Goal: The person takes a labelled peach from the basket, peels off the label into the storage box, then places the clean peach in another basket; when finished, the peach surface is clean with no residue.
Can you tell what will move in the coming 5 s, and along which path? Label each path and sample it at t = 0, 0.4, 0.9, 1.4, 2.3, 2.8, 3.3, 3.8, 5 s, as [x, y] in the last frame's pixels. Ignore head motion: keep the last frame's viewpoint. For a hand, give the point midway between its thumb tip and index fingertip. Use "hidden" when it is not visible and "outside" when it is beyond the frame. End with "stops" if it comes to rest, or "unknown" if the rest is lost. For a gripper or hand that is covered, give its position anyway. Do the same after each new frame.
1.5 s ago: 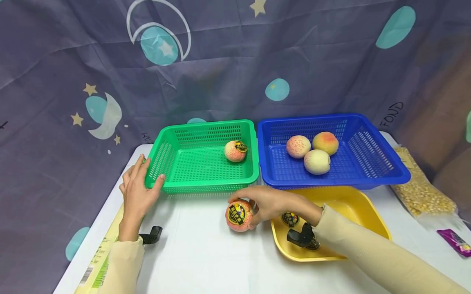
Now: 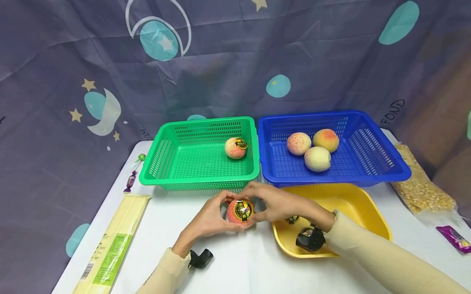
round black and yellow label: [243, 210] [249, 212] [251, 214] [249, 214] [298, 208] [325, 214] [338, 230] [338, 235] [337, 240]
right hand: [248, 211] [252, 204] [253, 208] [254, 209] [304, 200] [328, 209] [342, 229] [341, 231] [368, 166]

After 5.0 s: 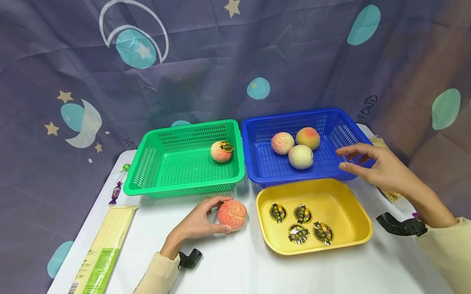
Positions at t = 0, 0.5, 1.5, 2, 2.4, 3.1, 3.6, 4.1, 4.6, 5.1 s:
red speckled peach: [232, 216] [230, 218] [255, 155] [282, 138] [282, 149] [286, 159] [290, 170] stops
left hand: [238, 214] [236, 219] [262, 153] [291, 136] [291, 149] [294, 151] [296, 152] [298, 148] [292, 146] [263, 144]
right hand: [346, 161] [361, 151] [364, 150] unknown

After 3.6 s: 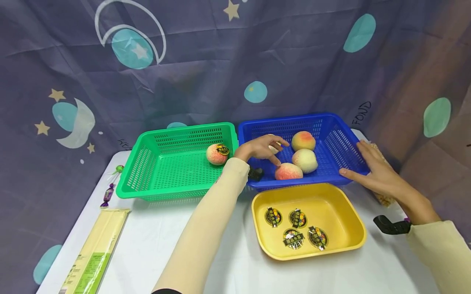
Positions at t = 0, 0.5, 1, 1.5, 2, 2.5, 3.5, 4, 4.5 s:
left hand: [292, 156] [294, 151] [288, 149] [259, 147] [212, 150] [160, 163] [141, 176] stops

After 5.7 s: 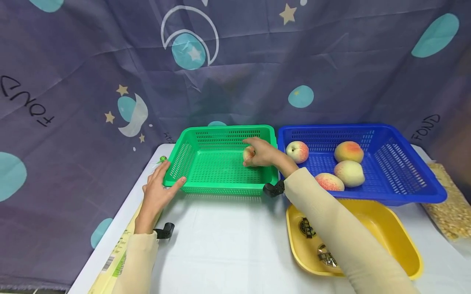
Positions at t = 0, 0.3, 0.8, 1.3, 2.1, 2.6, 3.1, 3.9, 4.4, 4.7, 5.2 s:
pink and yellow peach: [250, 155] [251, 155] [245, 158] [238, 163] [236, 169] [237, 172] [237, 173] [237, 171] [236, 171] [236, 172] [233, 163]
round black and yellow label: hidden hidden [245, 152] [237, 158] [234, 166] [237, 169] [239, 170] [237, 167] [234, 166] [234, 167] [232, 158]
right hand: [249, 152] [248, 149] [248, 153] [245, 159] [240, 164] [237, 166] [236, 169] [238, 169] [241, 169] [240, 171] [239, 161]

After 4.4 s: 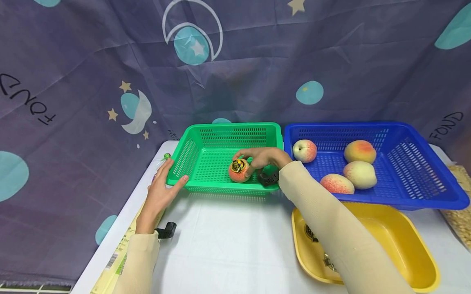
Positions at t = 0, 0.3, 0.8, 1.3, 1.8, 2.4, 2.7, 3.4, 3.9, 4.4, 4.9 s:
pink and yellow peach: [240, 171] [240, 172] [237, 162] [242, 164] [247, 189] [254, 226] [260, 227] [260, 223] stops
round black and yellow label: [238, 165] [238, 167] [237, 157] [243, 158] [249, 184] [255, 223] [259, 226] [262, 220] [262, 221] [266, 227] [265, 226]
right hand: [245, 169] [245, 170] [243, 161] [248, 162] [253, 188] [259, 225] [264, 227] [267, 222] [267, 223] [271, 221] [273, 220]

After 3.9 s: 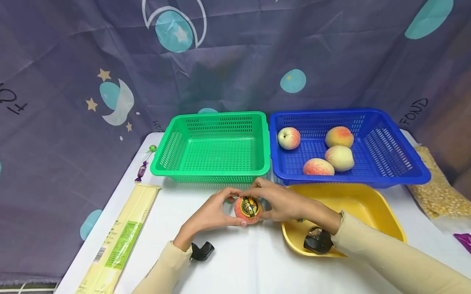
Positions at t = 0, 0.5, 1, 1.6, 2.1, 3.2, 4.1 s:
round black and yellow label: [250, 207] [254, 211] [253, 211] [298, 211] [301, 225] [303, 242] [303, 242]
right hand: [254, 208] [259, 206] [261, 204] [301, 204] [309, 227] [306, 229] [353, 166]

